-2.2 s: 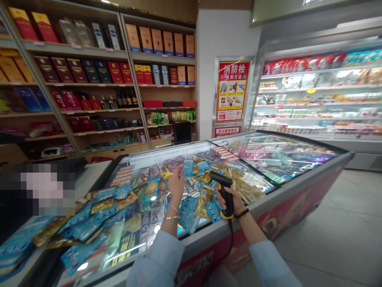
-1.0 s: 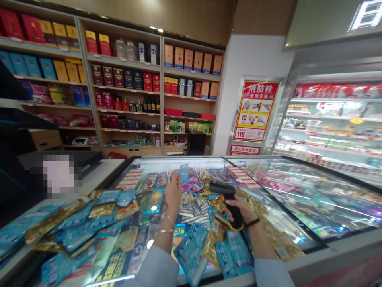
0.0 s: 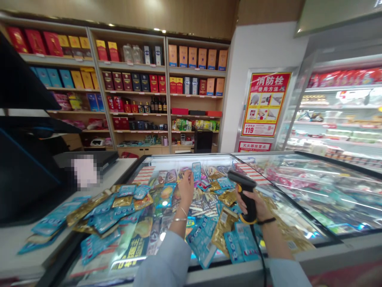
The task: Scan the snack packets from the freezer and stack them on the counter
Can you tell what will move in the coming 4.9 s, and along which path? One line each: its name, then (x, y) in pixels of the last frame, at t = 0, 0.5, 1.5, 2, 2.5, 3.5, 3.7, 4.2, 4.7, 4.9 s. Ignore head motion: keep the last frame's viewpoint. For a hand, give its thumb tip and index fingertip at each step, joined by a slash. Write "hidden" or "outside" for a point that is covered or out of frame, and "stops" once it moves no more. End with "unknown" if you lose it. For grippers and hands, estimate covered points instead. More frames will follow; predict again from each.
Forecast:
black and yellow barcode scanner: (247, 195) (207, 197) (144, 223) (143, 224) (140, 231) (253, 214) (260, 207) (258, 209) stops
small blue snack packet: (196, 171) (152, 168) (72, 208) (70, 209) (66, 211) hidden hidden hidden hidden hidden
left hand: (191, 174)/(193, 173) (143, 172)/(146, 170) (65, 204)/(63, 203) (68, 203)/(68, 202) (66, 204)/(68, 202) (196, 193)/(197, 185) (212, 191)/(213, 182) (214, 191)/(214, 190) (224, 194)/(216, 191) (227, 197)/(219, 193)
right hand: (243, 191)/(238, 191) (202, 192)/(200, 196) (141, 217)/(140, 228) (140, 217)/(136, 236) (139, 216)/(135, 233) (250, 209)/(245, 210) (256, 203)/(253, 205) (255, 203)/(254, 211) stops

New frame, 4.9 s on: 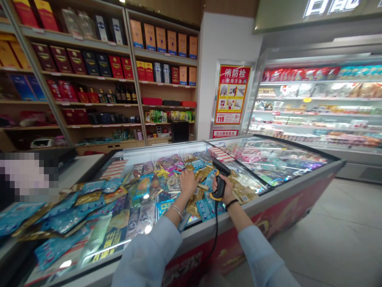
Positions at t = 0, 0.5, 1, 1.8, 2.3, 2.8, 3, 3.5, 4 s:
black and yellow barcode scanner: (220, 179) (221, 179) (220, 180) (219, 181) (219, 180) (222, 180) (218, 172) (150, 179) (132, 199)
gold snack packet: (204, 173) (204, 173) (202, 174) (194, 161) (191, 160) (178, 157) (162, 148) (52, 165) (21, 212)
left hand: (199, 176)/(193, 174) (200, 177)/(193, 174) (200, 179)/(192, 177) (187, 163)/(186, 161) (186, 161)/(184, 159) (172, 157)/(171, 155) (154, 152)/(152, 149) (42, 173)/(41, 169) (21, 214)/(2, 215)
right hand: (219, 174)/(218, 181) (218, 175)/(217, 183) (218, 175)/(216, 180) (216, 176)/(213, 179) (216, 177)/(213, 181) (220, 174)/(218, 178) (215, 169)/(212, 170) (146, 175)/(148, 184) (128, 193)/(130, 202)

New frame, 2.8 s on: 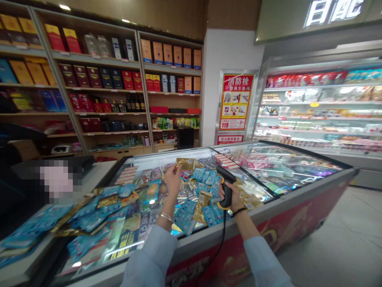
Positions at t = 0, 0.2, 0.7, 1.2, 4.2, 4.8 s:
black and yellow barcode scanner: (227, 187) (223, 180) (162, 185) (146, 203) (219, 180) (219, 182)
gold snack packet: (186, 164) (172, 157) (88, 171) (62, 210) (60, 214) (60, 214)
left hand: (180, 165)/(179, 163) (165, 160)/(163, 157) (78, 179)/(76, 175) (59, 213)/(44, 213) (185, 177)/(187, 174) (198, 177)/(194, 174)
right hand: (225, 181)/(223, 185) (221, 177)/(218, 178) (159, 182)/(160, 189) (143, 197)/(144, 206) (216, 177)/(214, 179) (216, 179)/(215, 180)

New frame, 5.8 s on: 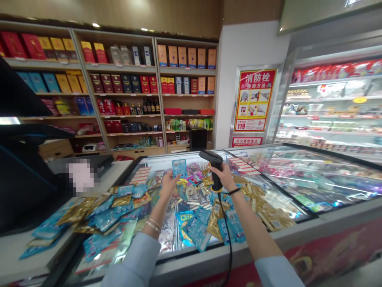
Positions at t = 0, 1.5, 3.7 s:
black and yellow barcode scanner: (215, 169) (210, 181) hidden
small blue snack packet: (180, 168) (170, 169) (96, 201)
left hand: (182, 173)/(180, 174) (172, 176)/(173, 174) (108, 201)/(107, 191)
right hand: (209, 168)/(210, 171) (206, 180)/(204, 180) unknown

